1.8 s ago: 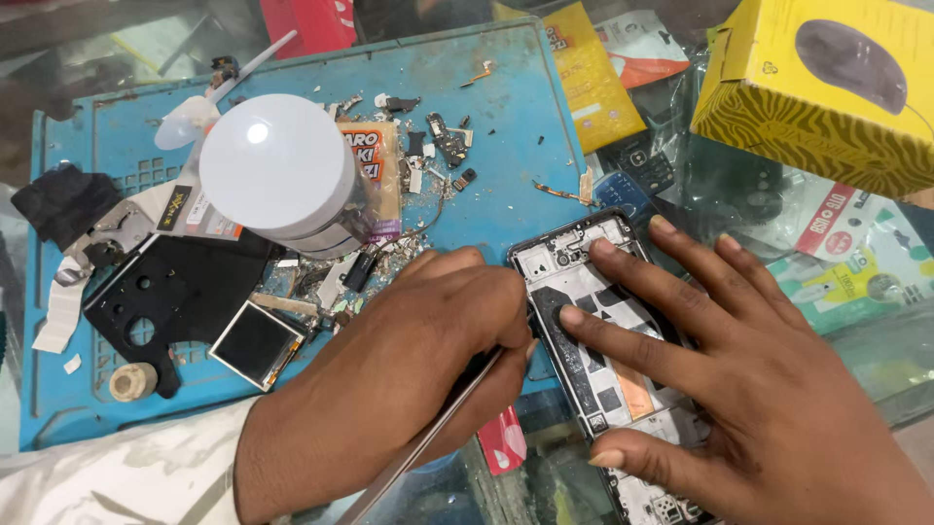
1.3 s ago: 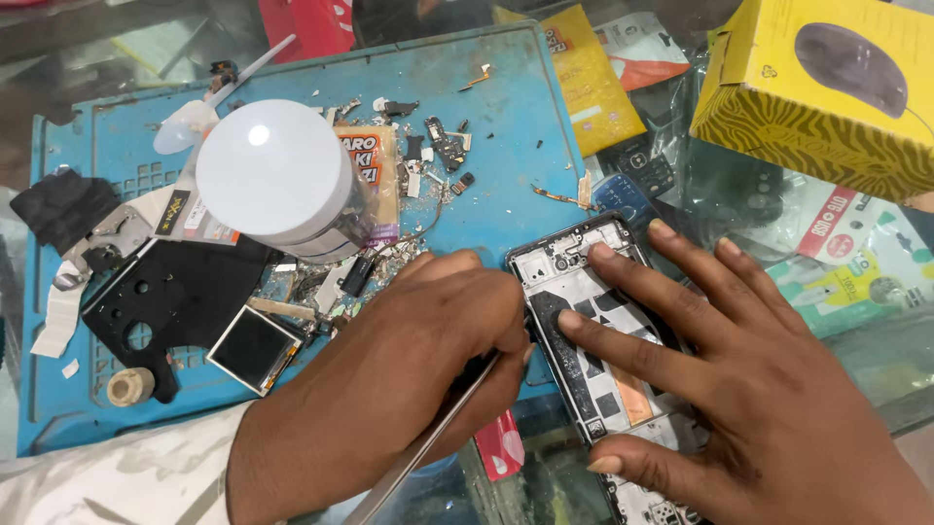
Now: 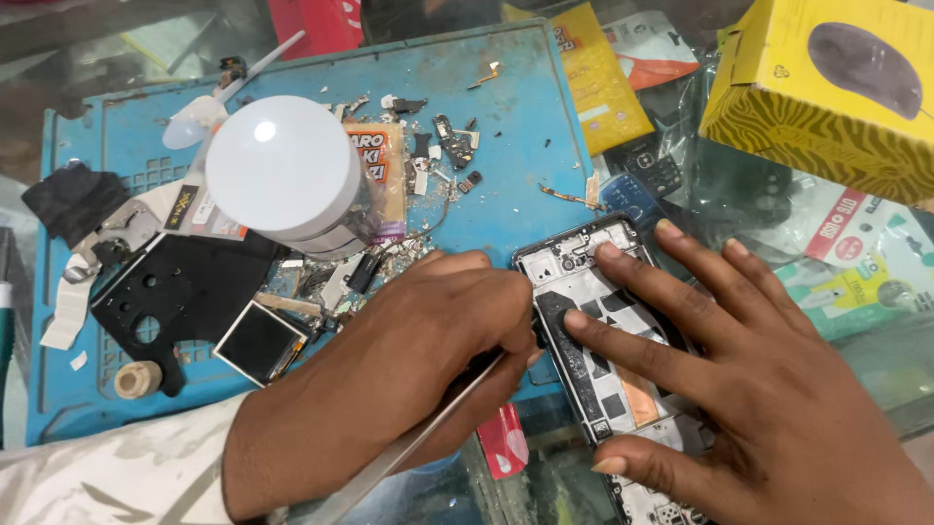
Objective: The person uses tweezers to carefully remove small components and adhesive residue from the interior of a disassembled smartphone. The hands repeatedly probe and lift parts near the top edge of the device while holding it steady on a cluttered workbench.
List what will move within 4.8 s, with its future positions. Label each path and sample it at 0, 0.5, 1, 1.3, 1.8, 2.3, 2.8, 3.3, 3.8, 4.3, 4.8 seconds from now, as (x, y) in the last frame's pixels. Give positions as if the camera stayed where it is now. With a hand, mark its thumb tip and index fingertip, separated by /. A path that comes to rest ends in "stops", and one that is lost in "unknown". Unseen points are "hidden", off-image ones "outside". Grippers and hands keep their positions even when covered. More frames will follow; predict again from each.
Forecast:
metal tweezers: (428, 427) (413, 435) (414, 409) (413, 400) (406, 389) (465, 455) (459, 438) (462, 419) (455, 418) (484, 452) (466, 399)
left hand: (526, 369)/(502, 362) (507, 384)/(505, 372) (498, 379)/(484, 352) (507, 366)/(486, 344) (504, 365)/(487, 350) (520, 394)/(498, 361) (531, 378)/(505, 351) (522, 385)/(499, 359) (518, 389)/(503, 358) (544, 388)/(533, 358) (524, 366)/(508, 337)
right hand: (598, 462)/(576, 317) (599, 459)/(575, 320) (614, 456)/(587, 320) (613, 460)/(583, 324) (614, 457)/(581, 323) (617, 458)/(585, 320) (613, 457)/(584, 321) (615, 459)/(583, 321) (611, 457)/(580, 321) (614, 456)/(582, 319) (605, 454)/(579, 316)

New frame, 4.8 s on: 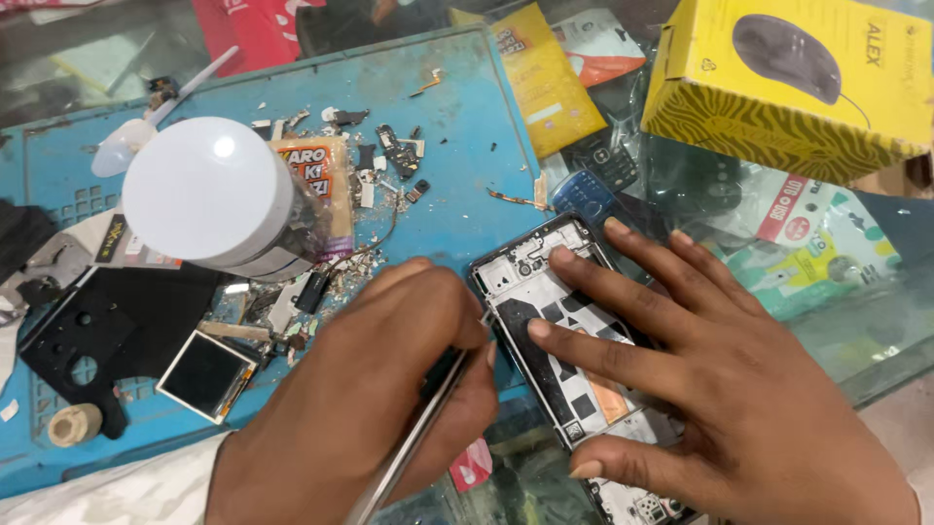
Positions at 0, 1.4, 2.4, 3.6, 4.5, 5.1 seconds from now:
metal tweezers: (419, 427) (382, 437) (436, 470) (442, 452) (425, 442) (431, 450)
left hand: (479, 385)/(457, 359) (468, 392)/(430, 376) (487, 404)/(460, 387) (481, 419)/(453, 404) (488, 399)/(466, 374) (484, 419)/(486, 394)
right hand: (568, 467)/(534, 328) (576, 474)/(536, 327) (578, 483)/(532, 346) (579, 478)/(534, 344) stops

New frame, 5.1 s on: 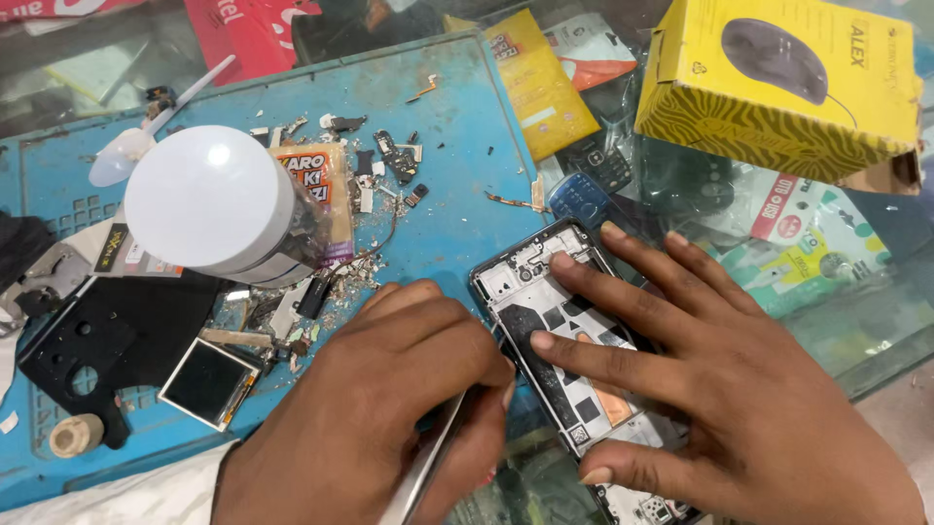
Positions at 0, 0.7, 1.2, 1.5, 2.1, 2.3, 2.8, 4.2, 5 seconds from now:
metal tweezers: (435, 449) (429, 447) (424, 428) (422, 423) (391, 464) (381, 468) (392, 455) hidden (452, 447)
left hand: (488, 417)/(489, 392) (474, 380)/(494, 340) (480, 354)/(474, 325) (467, 365)/(466, 330) (483, 406)/(438, 383) (458, 430)/(429, 398) (457, 434)/(429, 429) (486, 455)/(446, 430) (483, 429)/(453, 412)
right hand: (578, 471)/(539, 340) (579, 489)/(535, 350) (569, 478)/(537, 348) (569, 477)/(536, 343) (576, 499)/(530, 345) outside/(534, 358) (552, 475)/(536, 329) stops

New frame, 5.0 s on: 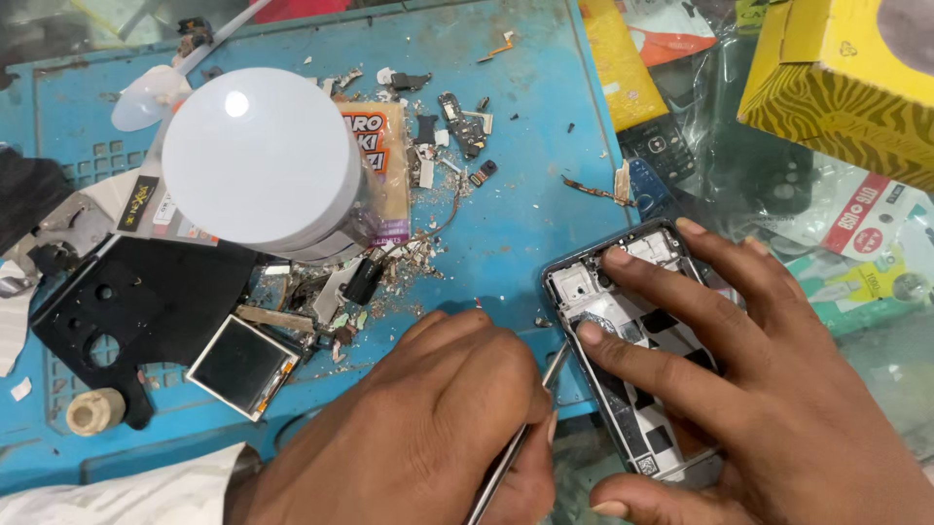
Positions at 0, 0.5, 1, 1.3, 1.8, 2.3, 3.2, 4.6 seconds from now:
metal tweezers: (505, 459) (480, 455) (488, 454) (492, 453) (499, 453) (489, 460) hidden outside
disassembled smartphone: (664, 400) (668, 400) (670, 402) (672, 402) (671, 404) (670, 410) (671, 411) (689, 411)
left hand: (539, 443)/(508, 422) (548, 444)/(517, 408) (518, 452)/(495, 421) (524, 447)/(494, 421) (544, 436)/(515, 410) (547, 456)/(523, 413) (542, 466)/(536, 425) (550, 483)/(525, 468)
right hand: (599, 495)/(592, 336) (601, 495)/(598, 339) (602, 491)/(597, 339) (605, 489)/(597, 339) (602, 496)/(598, 345) (608, 514)/(595, 353) (603, 497)/(596, 355) (605, 460)/(627, 321)

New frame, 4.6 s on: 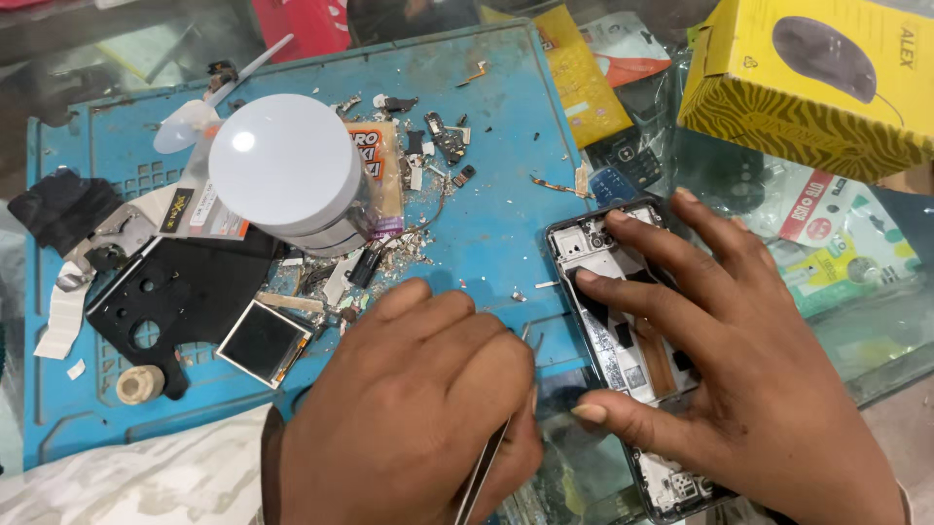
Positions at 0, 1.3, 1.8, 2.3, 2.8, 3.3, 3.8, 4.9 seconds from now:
metal tweezers: (486, 455) (495, 446) (454, 417) (474, 410) (474, 416) (465, 410) (476, 418) (470, 409)
left hand: (526, 420)/(500, 399) (517, 447)/(508, 422) (537, 386)/(518, 362) (537, 374)/(525, 348) (537, 402)/(519, 385) (536, 377)/(526, 357) (546, 392)/(532, 372) (531, 382)/(522, 371)
right hand: (581, 412)/(592, 287) (605, 407)/(602, 282) (596, 412)/(591, 295) (595, 425)/(591, 300) stops

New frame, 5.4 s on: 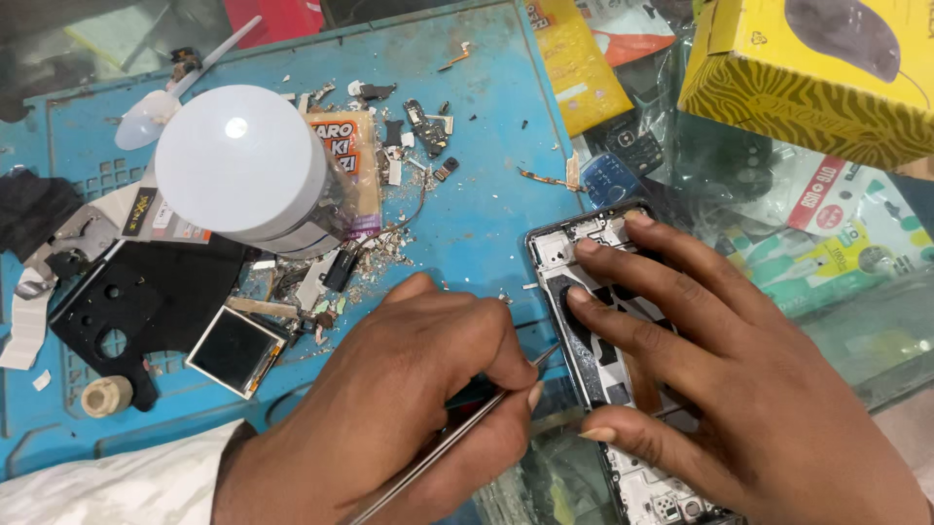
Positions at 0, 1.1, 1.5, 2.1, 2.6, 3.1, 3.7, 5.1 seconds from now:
metal tweezers: (445, 443) (462, 453) (455, 458) (417, 423) (443, 439) (443, 434) (454, 432) (473, 461)
disassembled smartphone: (638, 375) (638, 378) (640, 378) (632, 376) (683, 368) stops
left hand: (515, 426)/(505, 412) (526, 427)/(521, 405) (521, 422)/(524, 394) (500, 375)/(486, 350) (509, 427)/(491, 394) (512, 413)/(497, 379) (517, 425)/(495, 383) (510, 461)/(483, 439)
right hand: (580, 437)/(577, 305) (583, 437)/(578, 305) (582, 437)/(579, 305) (587, 465)/(566, 310) (669, 468)/(618, 352) (667, 467)/(598, 349) (660, 468)/(594, 353) (659, 467)/(599, 352)

